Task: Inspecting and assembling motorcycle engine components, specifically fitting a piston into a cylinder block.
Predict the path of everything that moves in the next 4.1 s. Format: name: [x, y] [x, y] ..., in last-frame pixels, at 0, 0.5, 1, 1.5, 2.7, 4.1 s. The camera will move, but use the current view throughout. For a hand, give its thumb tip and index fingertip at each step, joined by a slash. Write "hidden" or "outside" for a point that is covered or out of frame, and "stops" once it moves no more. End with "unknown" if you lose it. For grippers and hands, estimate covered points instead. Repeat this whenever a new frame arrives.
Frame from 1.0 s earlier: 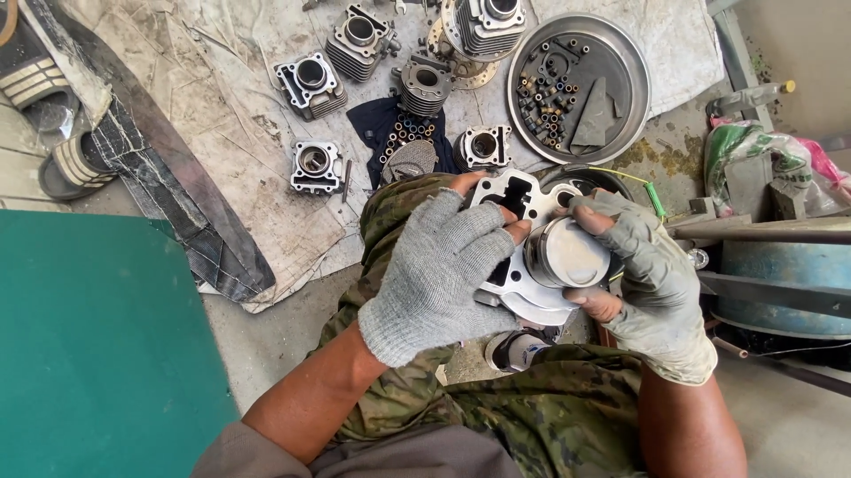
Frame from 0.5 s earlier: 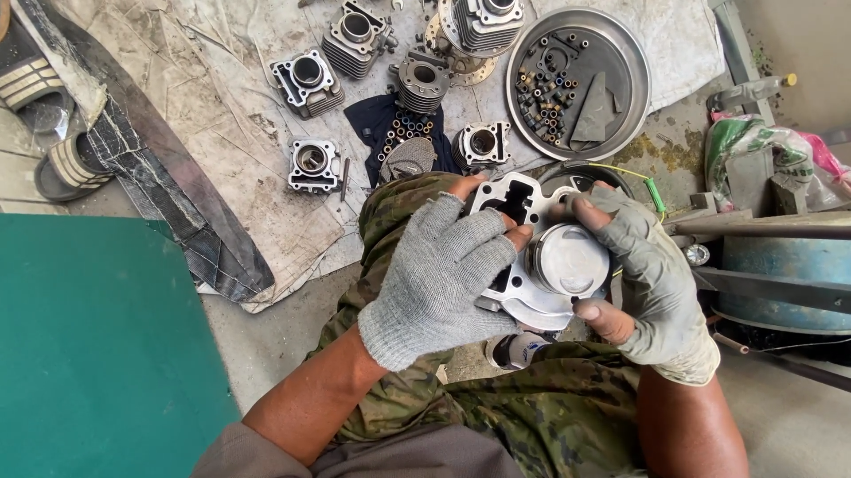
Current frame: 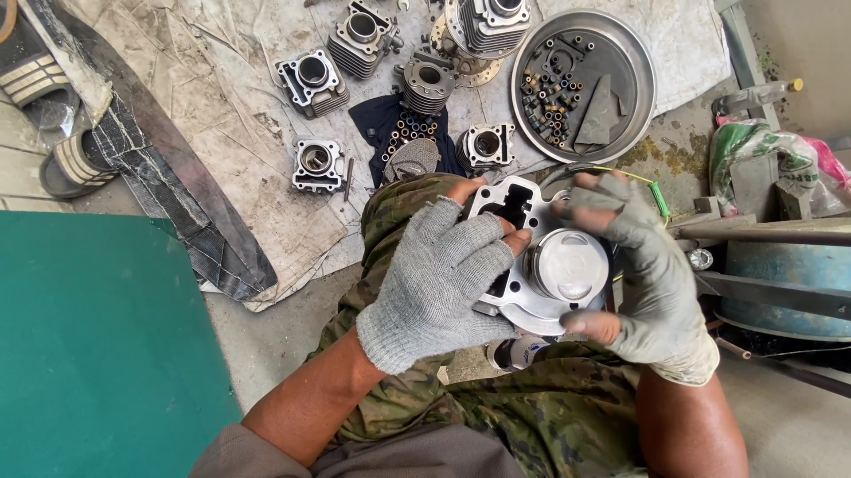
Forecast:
round silver piston: [569, 264] [570, 261] [569, 269] [560, 269] [553, 274] [556, 276]
left hand: [544, 329]/[524, 234] [545, 311]/[526, 230] [548, 327]/[531, 230] [537, 319]/[526, 230] [540, 324]/[524, 233] [538, 331]/[526, 238]
right hand: [570, 329]/[577, 207] [538, 311]/[598, 189] [534, 319]/[581, 195] [555, 328]/[556, 224] [549, 324]/[565, 220] [536, 325]/[564, 240]

